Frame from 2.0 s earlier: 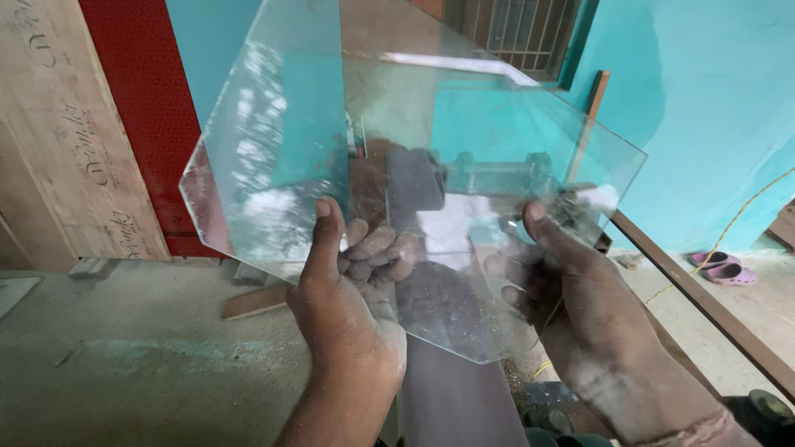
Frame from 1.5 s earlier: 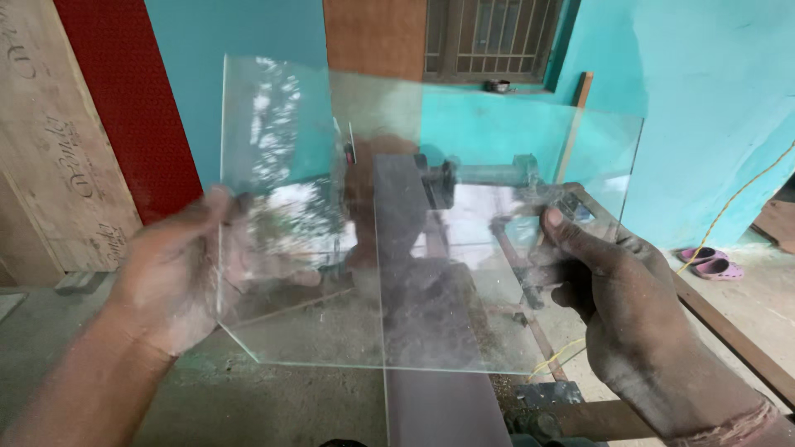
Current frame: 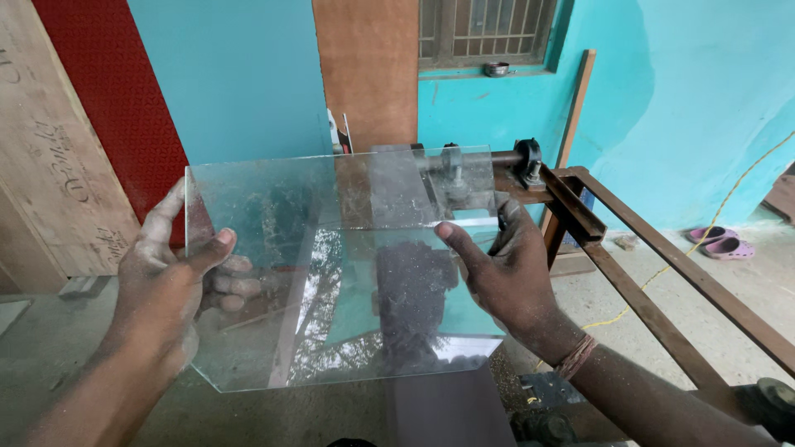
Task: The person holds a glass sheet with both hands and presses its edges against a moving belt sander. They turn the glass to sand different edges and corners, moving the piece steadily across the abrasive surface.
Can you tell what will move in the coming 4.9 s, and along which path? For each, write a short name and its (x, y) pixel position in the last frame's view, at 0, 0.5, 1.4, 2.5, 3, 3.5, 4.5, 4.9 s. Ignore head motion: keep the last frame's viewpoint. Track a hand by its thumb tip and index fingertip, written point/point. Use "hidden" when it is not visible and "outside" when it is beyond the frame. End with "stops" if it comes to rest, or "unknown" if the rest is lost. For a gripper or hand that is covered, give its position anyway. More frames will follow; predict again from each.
clear glass sheet with clipped corners: (348, 267) (366, 264) (428, 263) (510, 258) (511, 259) (489, 249) (348, 269) (399, 277)
left hand: (233, 234)/(192, 188) (252, 228)/(241, 215) (322, 226)/(313, 232) (397, 223)/(394, 226) (398, 223)/(395, 230) (362, 219)/(359, 220) (219, 238)/(218, 251) (293, 239)/(289, 249)
right hand: (442, 229)/(465, 213) (464, 230)/(507, 203) (529, 230)/(547, 219) (612, 228)/(633, 217) (612, 231)/(634, 218) (591, 222)/(621, 211) (448, 225)/(466, 217) (502, 232)/(517, 240)

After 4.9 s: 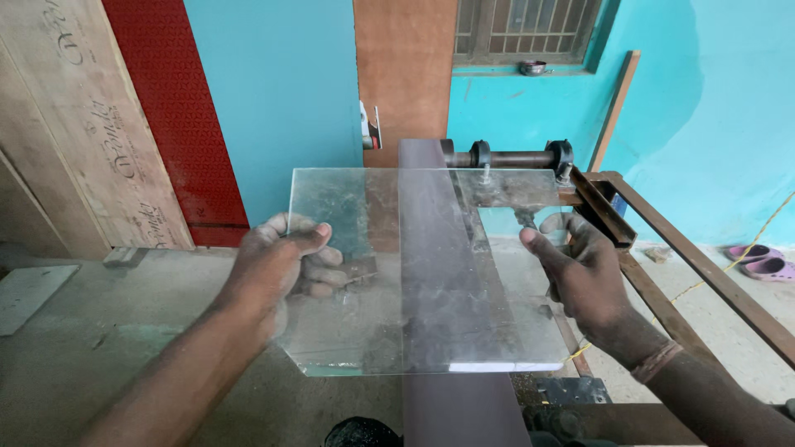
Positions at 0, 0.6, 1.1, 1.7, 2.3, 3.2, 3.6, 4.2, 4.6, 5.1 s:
clear glass sheet with clipped corners: (425, 269) (522, 275) (538, 247) (384, 249) (282, 256) (475, 292) (422, 282) (370, 261) (382, 263) (427, 268)
left hand: (327, 225)/(322, 235) (417, 227)/(412, 237) (413, 211)/(406, 213) (258, 225)/(254, 233) (154, 254)/(155, 249) (434, 268)/(418, 195) (281, 178)/(290, 211) (244, 189)/(251, 220) (258, 190)/(261, 223) (308, 198)/(314, 225)
right hand: (529, 232)/(543, 242) (618, 242)/(625, 247) (660, 228)/(686, 223) (525, 211)/(524, 192) (442, 224)/(479, 206) (594, 228)/(557, 211) (573, 202)/(538, 201) (481, 190)/(483, 208) (493, 189)/(498, 222) (537, 195)/(533, 221)

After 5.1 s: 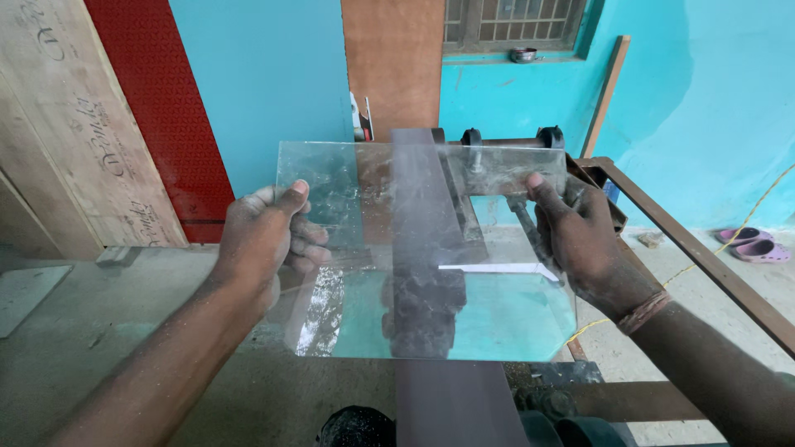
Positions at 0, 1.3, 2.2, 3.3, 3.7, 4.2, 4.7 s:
clear glass sheet with clipped corners: (422, 251) (531, 243) (384, 231) (433, 286) (495, 276) (548, 261) (459, 177)
left hand: (299, 182)/(307, 210) (400, 177)/(409, 198) (232, 182)/(244, 209) (323, 226)/(326, 245) (380, 212)/(382, 237) (417, 193)/(421, 207) (259, 186)/(359, 181)
right hand: (534, 174)/(529, 201) (654, 175)/(650, 207) (521, 154)/(519, 186) (522, 217)/(531, 244) (592, 208)/(592, 242) (678, 184)/(674, 223) (663, 163)/(631, 199)

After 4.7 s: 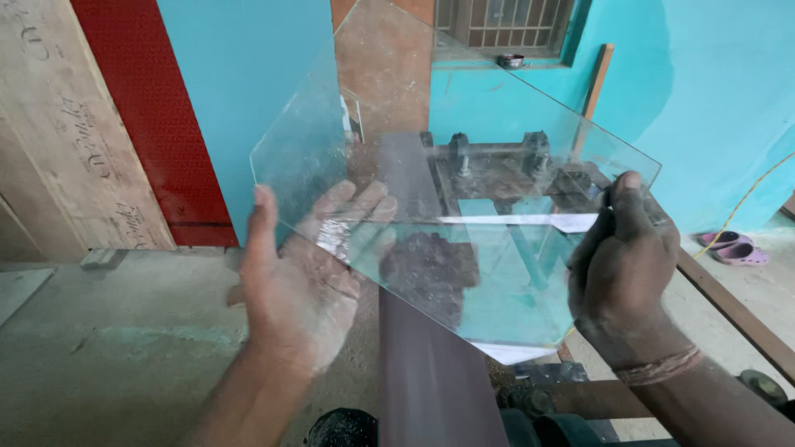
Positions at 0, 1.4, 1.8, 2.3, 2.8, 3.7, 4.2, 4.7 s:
clear glass sheet with clipped corners: (447, 186) (406, 215) (405, 207) (399, 193) (389, 176) (396, 218) (404, 238) (399, 201)
left hand: (254, 191)/(351, 188) (355, 251)/(357, 235) (353, 248)/(353, 231) (349, 245)/(351, 224) (344, 246)/(349, 227) (340, 252)/(342, 237) (348, 260)/(350, 248) (348, 248)/(349, 229)
right hand: (638, 176)/(609, 209) (530, 202)/(533, 233) (534, 199)/(548, 220) (538, 199)/(540, 206) (538, 195)/(516, 209) (518, 204)/(512, 240) (516, 217)/(504, 243) (549, 205)/(532, 254)

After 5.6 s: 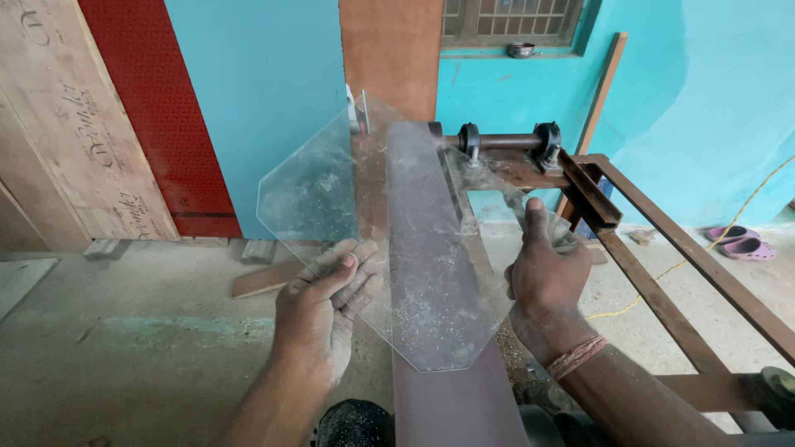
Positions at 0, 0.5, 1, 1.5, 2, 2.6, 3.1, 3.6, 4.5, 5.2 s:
clear glass sheet with clipped corners: (410, 230) (395, 171) (378, 127) (363, 113) (354, 224) (404, 309) (407, 337) (416, 345) (417, 153) (379, 111)
left hand: (352, 260)/(354, 245) (344, 240)/(349, 222) (342, 235)/(351, 214) (304, 214)/(321, 216) (306, 271)/(318, 254) (345, 275)/(349, 268) (334, 289)/(351, 271) (346, 283)/(362, 263) (347, 205)/(333, 172) (296, 176)/(331, 204)
right hand: (537, 199)/(522, 232) (552, 178)/(526, 200) (590, 180)/(554, 213) (696, 154)/(579, 148) (593, 216)/(585, 235) (584, 227)/(572, 243) (582, 227)/(555, 239) (583, 232)/(565, 245) (604, 200)/(560, 200) (659, 154)/(604, 164)

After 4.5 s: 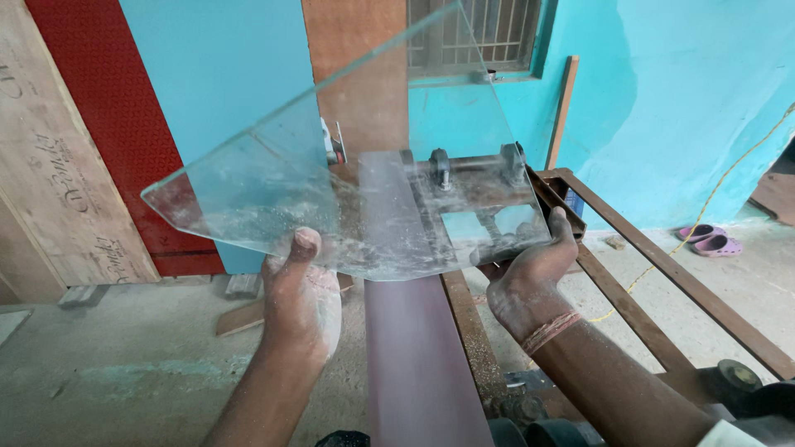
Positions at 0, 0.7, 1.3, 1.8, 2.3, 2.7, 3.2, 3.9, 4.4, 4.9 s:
clear glass sheet with clipped corners: (379, 180) (337, 144) (357, 270) (379, 309) (388, 319) (374, 280) (360, 137) (353, 137) (333, 132) (393, 166)
left hand: (309, 237)/(299, 204) (258, 213)/(298, 235) (230, 266)/(319, 246) (251, 290)/(324, 257) (268, 311)/(325, 251) (259, 281)/(318, 262) (238, 190)/(310, 196) (234, 187)/(304, 192) (194, 177)/(277, 195) (263, 128)/(299, 173)
right hand: (560, 211)/(522, 214) (598, 168)/(556, 178) (537, 216)/(536, 246) (534, 230)/(525, 248) (541, 225)/(529, 244) (561, 211)/(530, 234) (596, 165)/(506, 172) (556, 138)/(494, 167) (530, 140)/(505, 176) (463, 189)/(478, 210)

